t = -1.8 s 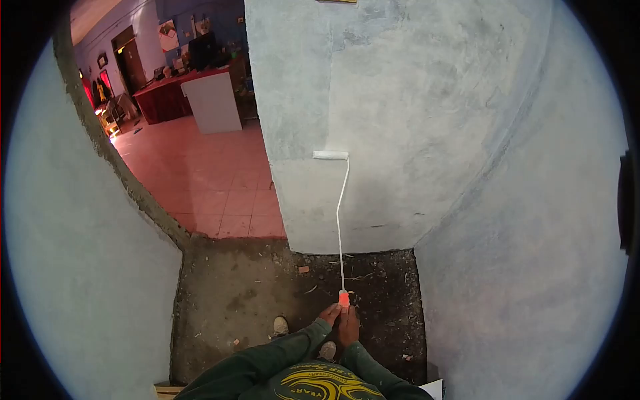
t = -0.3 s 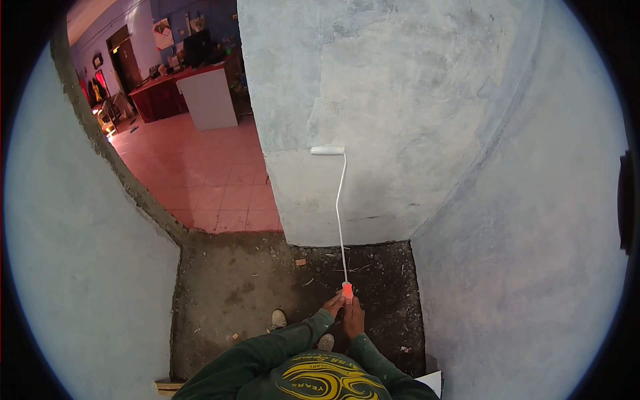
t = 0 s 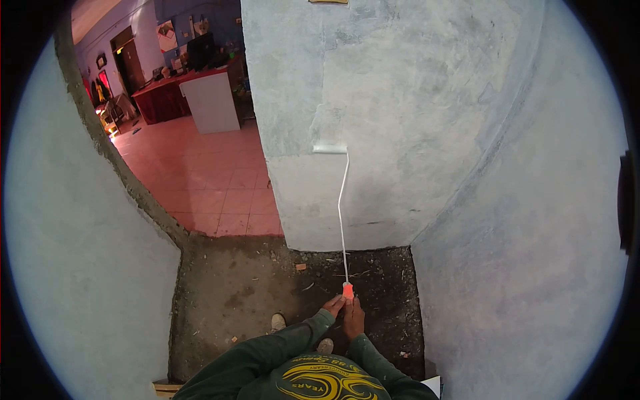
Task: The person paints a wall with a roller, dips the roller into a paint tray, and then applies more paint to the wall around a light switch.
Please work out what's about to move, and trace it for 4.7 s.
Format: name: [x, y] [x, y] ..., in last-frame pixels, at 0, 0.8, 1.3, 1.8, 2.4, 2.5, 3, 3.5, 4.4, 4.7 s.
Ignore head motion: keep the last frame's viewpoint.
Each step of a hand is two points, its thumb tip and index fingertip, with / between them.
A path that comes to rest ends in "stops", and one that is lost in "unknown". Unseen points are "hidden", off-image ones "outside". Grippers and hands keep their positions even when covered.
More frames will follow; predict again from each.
long paint roller with orange handle: [341, 223] [344, 228] [350, 196] [358, 155] [358, 160] [358, 159] [364, 126] [362, 136] [350, 210] [348, 228]
left hand: [342, 297]/[347, 295] [345, 300]/[351, 298] [350, 283]/[354, 280] [356, 251]/[360, 248] [356, 253]/[364, 251] [354, 252]/[362, 251] [362, 226]/[368, 224] [359, 235]/[366, 232] [347, 287]/[353, 286] [348, 300]/[355, 299]
right hand: [350, 301]/[352, 295] [353, 304]/[352, 304] [356, 286]/[355, 287] [363, 257]/[362, 260] [364, 260]/[364, 262] [363, 260]/[364, 262] [370, 233]/[369, 236] [366, 241]/[366, 242] [356, 291]/[356, 290] [358, 303]/[357, 304]

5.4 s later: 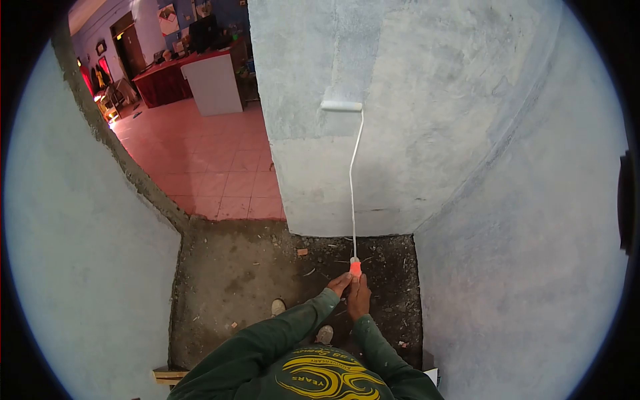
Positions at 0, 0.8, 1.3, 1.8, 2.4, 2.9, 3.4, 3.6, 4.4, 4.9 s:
long paint roller with orange handle: [352, 188] [369, 116] [361, 148] [353, 195] [337, 218] [338, 198] [347, 146] [349, 122] [337, 185] [328, 216]
left hand: [348, 275]/[353, 271] [362, 222]/[370, 220] [355, 247]/[361, 243] [348, 278]/[354, 277] [337, 294]/[344, 292] [335, 281]/[342, 279] [342, 248]/[348, 244] [342, 228]/[350, 226] [333, 272]/[341, 269] [330, 295]/[338, 293]
right hand: [356, 278]/[356, 278] [371, 229]/[371, 231] [361, 252]/[362, 251] [357, 283]/[357, 282] [344, 298]/[344, 298] [343, 285]/[344, 284] [346, 252]/[348, 254] [349, 234]/[350, 236] [338, 276]/[340, 277] [336, 299]/[337, 299]

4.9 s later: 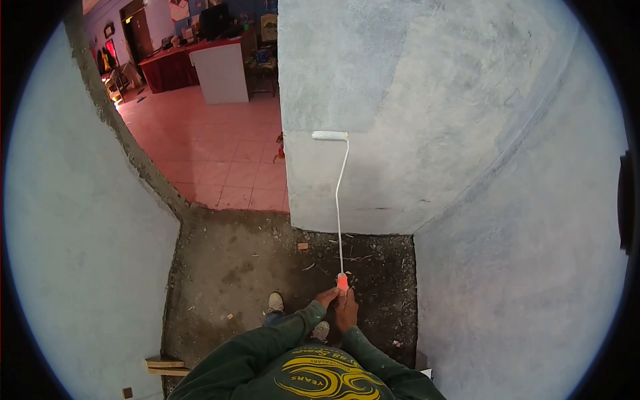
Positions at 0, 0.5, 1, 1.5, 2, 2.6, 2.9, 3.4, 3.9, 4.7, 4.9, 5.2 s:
long paint roller with orange handle: [338, 211] [342, 194] [355, 138] [332, 201] [338, 146] [351, 165] [357, 205] [362, 205] [366, 191] [363, 198] [367, 185] [373, 159]
left hand: [335, 290]/[342, 288] [335, 277]/[341, 275] [339, 242]/[345, 239] [329, 282]/[336, 281] [328, 240]/[336, 237] [343, 260]/[351, 260] [350, 283]/[355, 284] [354, 278]/[360, 280] [359, 270]/[365, 271] [358, 274]/[365, 273] [362, 265]/[368, 266] [361, 247]/[368, 250]
right hand: [342, 294]/[343, 294] [341, 280]/[342, 281] [347, 246]/[348, 250] [336, 286]/[337, 284] [335, 249]/[336, 249] [358, 272]/[358, 270] [361, 292]/[360, 291] [367, 285]/[366, 285] [372, 277]/[371, 276] [372, 279]/[370, 278] [375, 272]/[374, 271] [379, 255]/[379, 256]

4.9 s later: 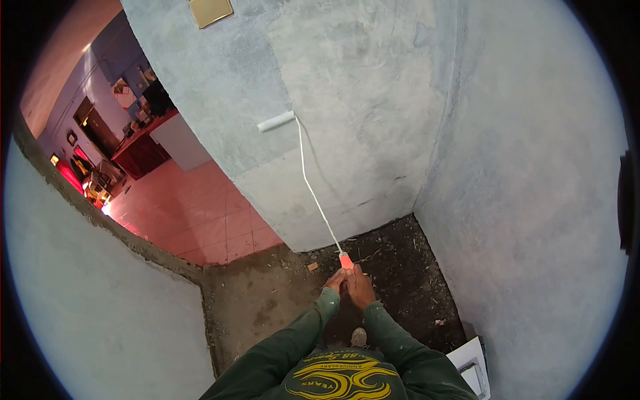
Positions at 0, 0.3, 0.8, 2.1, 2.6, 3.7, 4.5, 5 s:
long paint roller with orange handle: [313, 195] [302, 171] [284, 122] [271, 139] [285, 170] [373, 312] outside outside
left hand: [342, 269]/[350, 267] [330, 254]/[340, 253] [316, 218]/[327, 222] [305, 234]/[318, 231] [316, 254]/[325, 253] [367, 365]/[372, 367] outside outside
right hand: [350, 272]/[352, 271] [339, 257]/[343, 257] [324, 223]/[329, 225] [314, 241]/[319, 243] [320, 261]/[324, 259] [369, 377]/[372, 372] outside outside

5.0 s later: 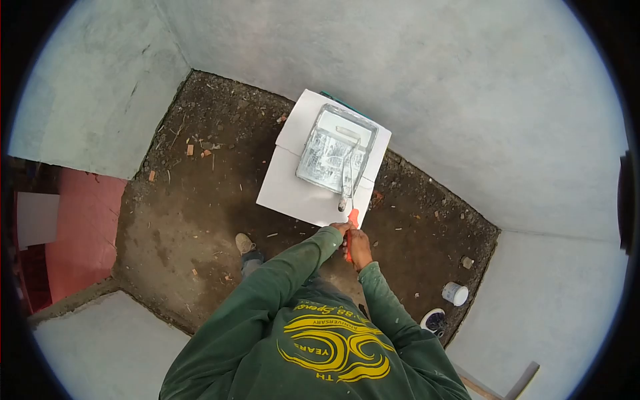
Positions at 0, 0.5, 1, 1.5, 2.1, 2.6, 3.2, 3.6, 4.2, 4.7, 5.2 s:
long paint roller with orange handle: [349, 180] [346, 198] [343, 201] [348, 208] [345, 212] [312, 173] hidden hidden hidden hidden hidden
left hand: [351, 221]/[352, 235] [343, 238]/[344, 249] [339, 244]/[341, 253] [347, 253]/[349, 260] [347, 261]/[350, 268] [328, 236]/[332, 237] [62, 106]/[65, 104] unknown
right hand: [354, 227]/[346, 236] [346, 247]/[340, 254] [343, 250]/[337, 259] [351, 260]/[346, 267] [351, 268]/[346, 276] [330, 243]/[326, 252] [45, 121]/[57, 124] unknown

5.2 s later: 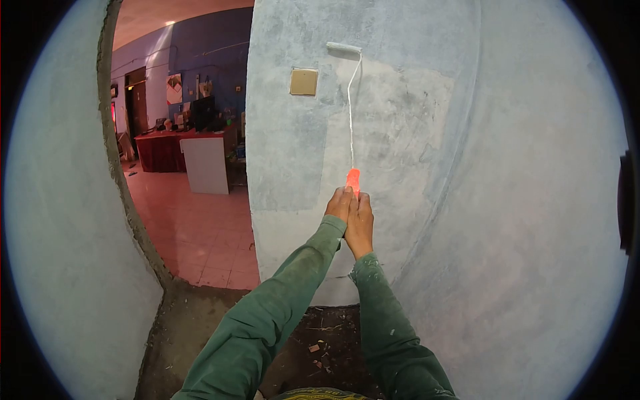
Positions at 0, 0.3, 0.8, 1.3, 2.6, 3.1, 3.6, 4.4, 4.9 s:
long paint roller with orange handle: [351, 124] [352, 114] [351, 127] [346, 161] [348, 145] [340, 170] [340, 169] [342, 155] [345, 124]
left hand: [348, 188]/[352, 192] [346, 178]/[352, 182] [346, 191]/[351, 196] [340, 228]/[345, 230] [342, 218]/[351, 222] [336, 244]/[344, 244] [336, 241]/[344, 242] [339, 225]/[347, 228] [342, 189]/[351, 192]
right hand: [356, 195]/[354, 198] [358, 183]/[355, 190] [355, 197]/[355, 201] [347, 233]/[349, 234] [351, 222]/[350, 227] [344, 247]/[344, 253] [344, 244]/[344, 249] [345, 230]/[347, 234] [350, 193]/[351, 199]

